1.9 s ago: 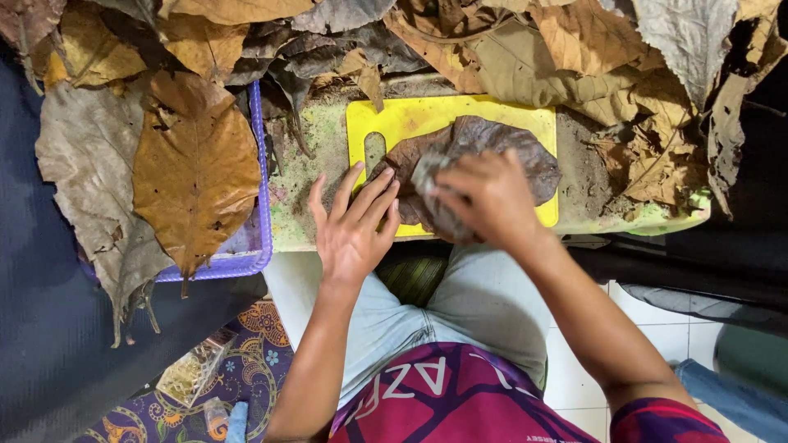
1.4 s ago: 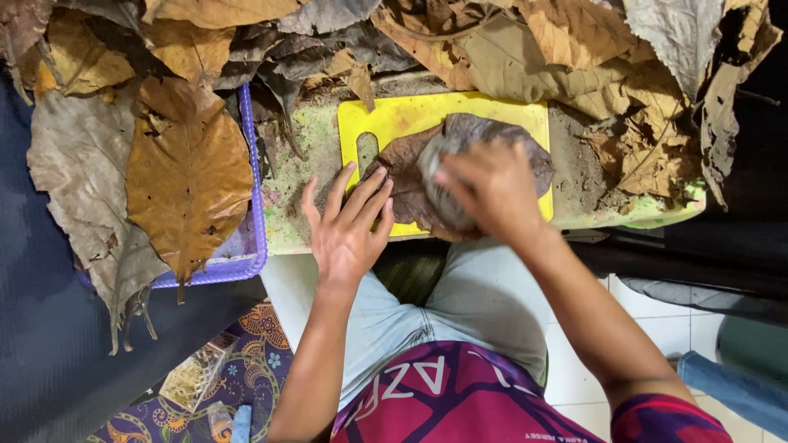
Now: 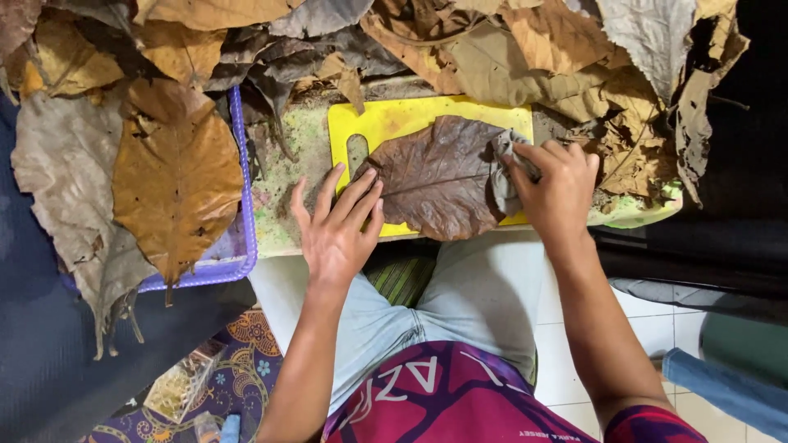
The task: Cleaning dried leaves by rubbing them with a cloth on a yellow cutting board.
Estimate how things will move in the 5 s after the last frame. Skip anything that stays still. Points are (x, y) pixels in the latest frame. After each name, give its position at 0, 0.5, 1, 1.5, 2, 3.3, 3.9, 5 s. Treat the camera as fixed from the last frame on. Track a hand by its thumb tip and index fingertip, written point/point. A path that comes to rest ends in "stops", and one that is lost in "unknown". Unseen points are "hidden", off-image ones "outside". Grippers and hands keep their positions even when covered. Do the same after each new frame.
dark brown dried leaf: (443, 178) (444, 181) (442, 185) (448, 186) (454, 187) (450, 188) (457, 191) (441, 191)
crumpled grey cloth: (510, 170) (520, 178) (498, 181) (407, 171) (385, 190) (430, 166) (378, 170) (505, 196)
left hand: (376, 195)/(382, 185) (375, 195)/(380, 185) (380, 194)/(370, 182) (380, 201)/(359, 181) (377, 203)/(358, 172) (381, 198)/(365, 188) (378, 206)/(356, 175) (375, 197)/(370, 193)
right hand: (511, 160)/(514, 151) (519, 174)/(523, 161) (497, 177)/(501, 166) (407, 168)/(403, 156) (386, 184)/(376, 180) (429, 160)/(430, 148) (384, 174)/(380, 169) (507, 196)/(511, 186)

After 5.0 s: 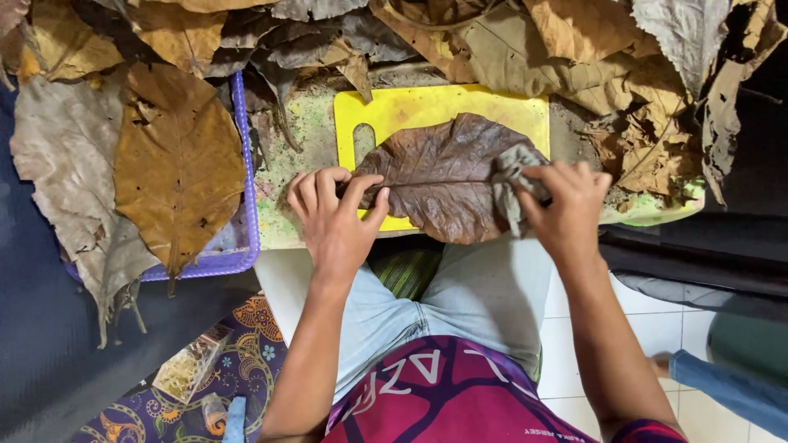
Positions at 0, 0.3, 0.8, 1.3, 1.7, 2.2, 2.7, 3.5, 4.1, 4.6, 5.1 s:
dark brown dried leaf: (451, 180) (453, 175) (457, 173) (452, 202) (463, 193) (443, 159) stops
crumpled grey cloth: (517, 185) (495, 206) (539, 193) (539, 202) (614, 196) (507, 173) (518, 165) (501, 170) (476, 161) (495, 146) (501, 129)
left hand: (382, 186)/(377, 182) (383, 185)/(376, 182) (414, 217)/(403, 178) (399, 226)/(412, 213) (392, 179)/(386, 158) (426, 179)/(423, 152) stops
right hand: (519, 185)/(523, 174) (498, 213)/(497, 196) (539, 189)/(546, 180) (536, 198)/(546, 187) (624, 192)/(633, 195) (494, 184)/(495, 164) (509, 169)/(514, 148) (503, 191)/(499, 167) (476, 179)/(472, 155) (497, 166)/(489, 137) (507, 147)/(496, 124)

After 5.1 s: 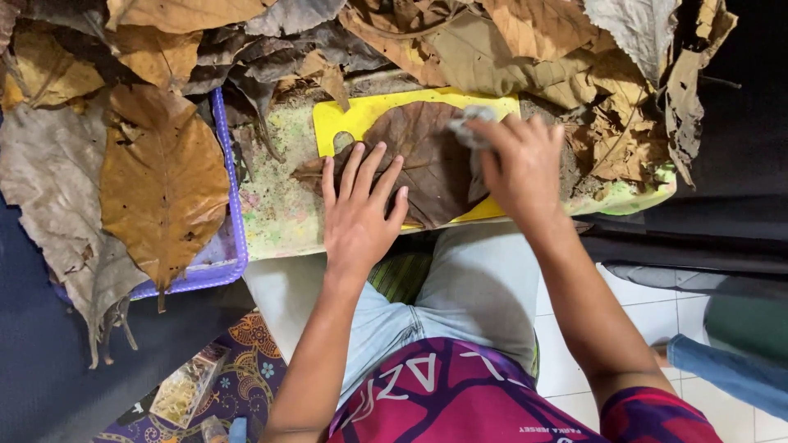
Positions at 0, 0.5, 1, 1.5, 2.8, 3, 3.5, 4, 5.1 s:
crumpled grey cloth: (475, 133) (494, 124) (476, 123) (508, 139) (472, 201) (469, 189) (453, 199) (421, 179) (391, 206)
left hand: (404, 186)/(400, 159) (405, 187)/(401, 159) (404, 189)/(401, 162) (405, 189)/(400, 162) (395, 185)/(401, 161) (382, 187)/(399, 161) (370, 187)/(390, 152) (367, 186)/(366, 163) (358, 187)/(366, 163)
right hand: (483, 150)/(470, 129) (496, 141)/(489, 116) (484, 137)/(472, 111) (513, 155)/(505, 131) (488, 215)/(477, 198) (482, 204)/(472, 183) (469, 217)/(463, 197) (434, 203)/(423, 177) (406, 222)/(398, 206)

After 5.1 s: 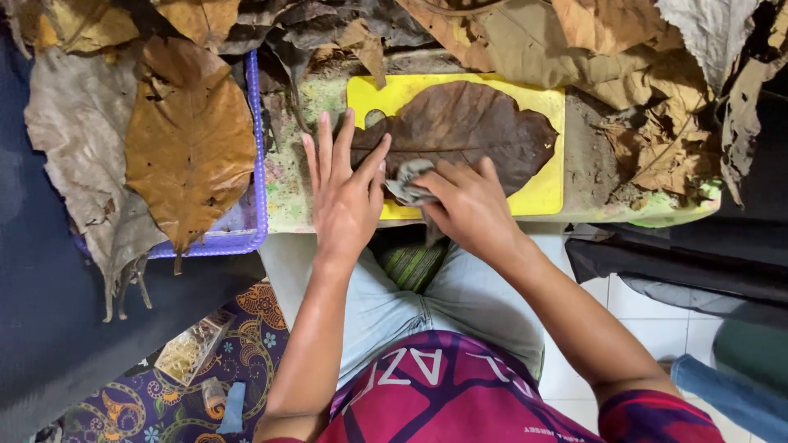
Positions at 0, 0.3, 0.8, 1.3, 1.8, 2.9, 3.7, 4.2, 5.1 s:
crumpled grey cloth: (412, 186) (446, 193) (399, 183) (370, 160) (448, 161) (481, 121) (470, 102) (464, 93) (410, 129)
left hand: (380, 163)/(392, 138) (379, 154)/(376, 142) (352, 157)/(365, 138) (337, 167)/(354, 137) (373, 152)/(375, 135) (403, 173)/(407, 157) (402, 171)/(405, 157) (401, 169)/(405, 152) (376, 160)/(376, 166)
right hand: (426, 204)/(421, 187) (456, 209)/(451, 193) (413, 200)/(412, 183) (379, 181)/(376, 157) (455, 186)/(456, 163) (492, 143)/(489, 120) (478, 122)/(480, 98) (470, 111)/(473, 84) (421, 142)/(420, 120)

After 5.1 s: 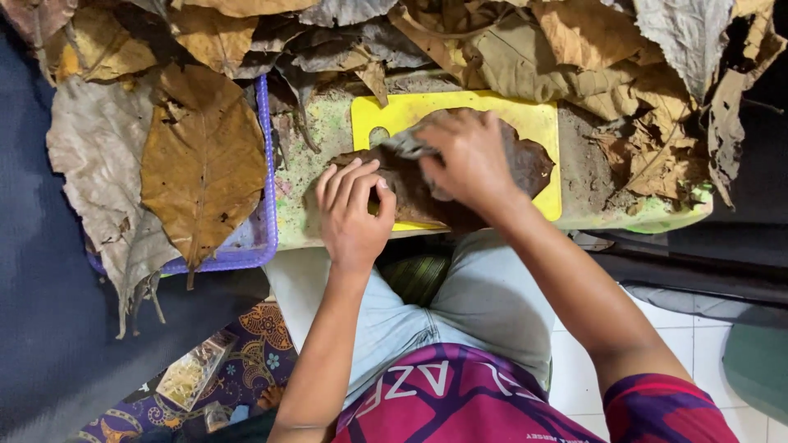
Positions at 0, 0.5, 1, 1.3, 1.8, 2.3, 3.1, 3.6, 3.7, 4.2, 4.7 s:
dark brown dried leaf: (446, 170) (452, 166) (456, 163) (457, 157) (441, 161) (462, 155) (462, 154) (456, 155) stops
crumpled grey cloth: (412, 149) (388, 157) (388, 142) (355, 153) (481, 148) (414, 179) (422, 183) (511, 142) (459, 172) (563, 153) (494, 164)
left hand: (381, 178)/(381, 184) (369, 175)/(372, 182) (367, 177)/(372, 185) (365, 176)/(368, 182) (372, 172)/(376, 169) (369, 175)/(378, 163) (368, 175)/(378, 164) (369, 174)/(378, 162) (375, 172)/(379, 163) stops
right hand: (423, 161)/(421, 141) (407, 172)/(402, 153) (407, 153)/(400, 137) (379, 168)/(375, 153) (487, 163)/(490, 142) (424, 196)/(422, 174) (431, 197)/(431, 179) (513, 167)/(521, 146) (464, 197)/(468, 169) (563, 160)/(573, 144) (500, 182)/(508, 157)

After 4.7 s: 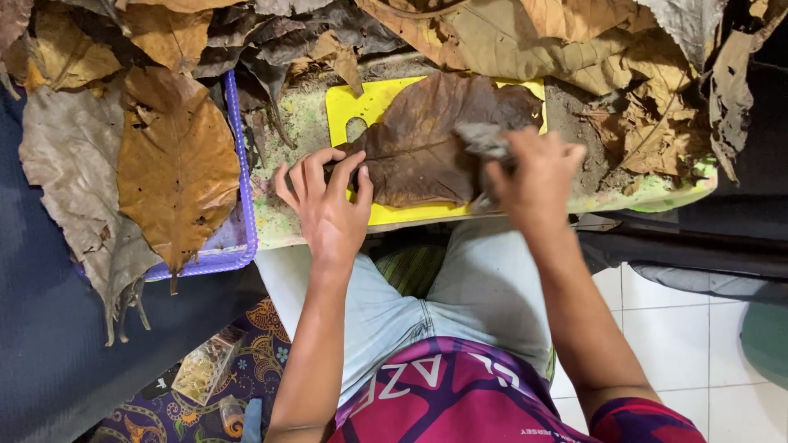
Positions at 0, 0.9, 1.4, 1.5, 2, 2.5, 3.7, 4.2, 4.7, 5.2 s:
dark brown dried leaf: (440, 141) (438, 140) (442, 137) (440, 139) (447, 140) (446, 142) (448, 141) (441, 148) (430, 146) (173, 162)
crumpled grey cloth: (486, 148) (515, 162) (404, 168) (421, 182) (368, 176) (445, 176) (420, 160) (502, 139) stops
left hand: (361, 164)/(363, 157) (358, 166)/(356, 154) (357, 161)/(357, 158) (357, 162)/(357, 158) (329, 175)/(348, 148) (334, 176)/(352, 158) (364, 160)/(364, 161) (366, 165)/(372, 161) (378, 167)/(379, 162) (152, 234)/(148, 227)
right hand: (493, 166)/(500, 139) (523, 178)/(525, 150) (414, 184)/(414, 169) (438, 199)/(436, 177) (380, 196)/(377, 175) (460, 202)/(460, 183) (429, 181)/(435, 165) (496, 148)/(509, 141) (515, 133)/(521, 129) (507, 138)/(534, 98)

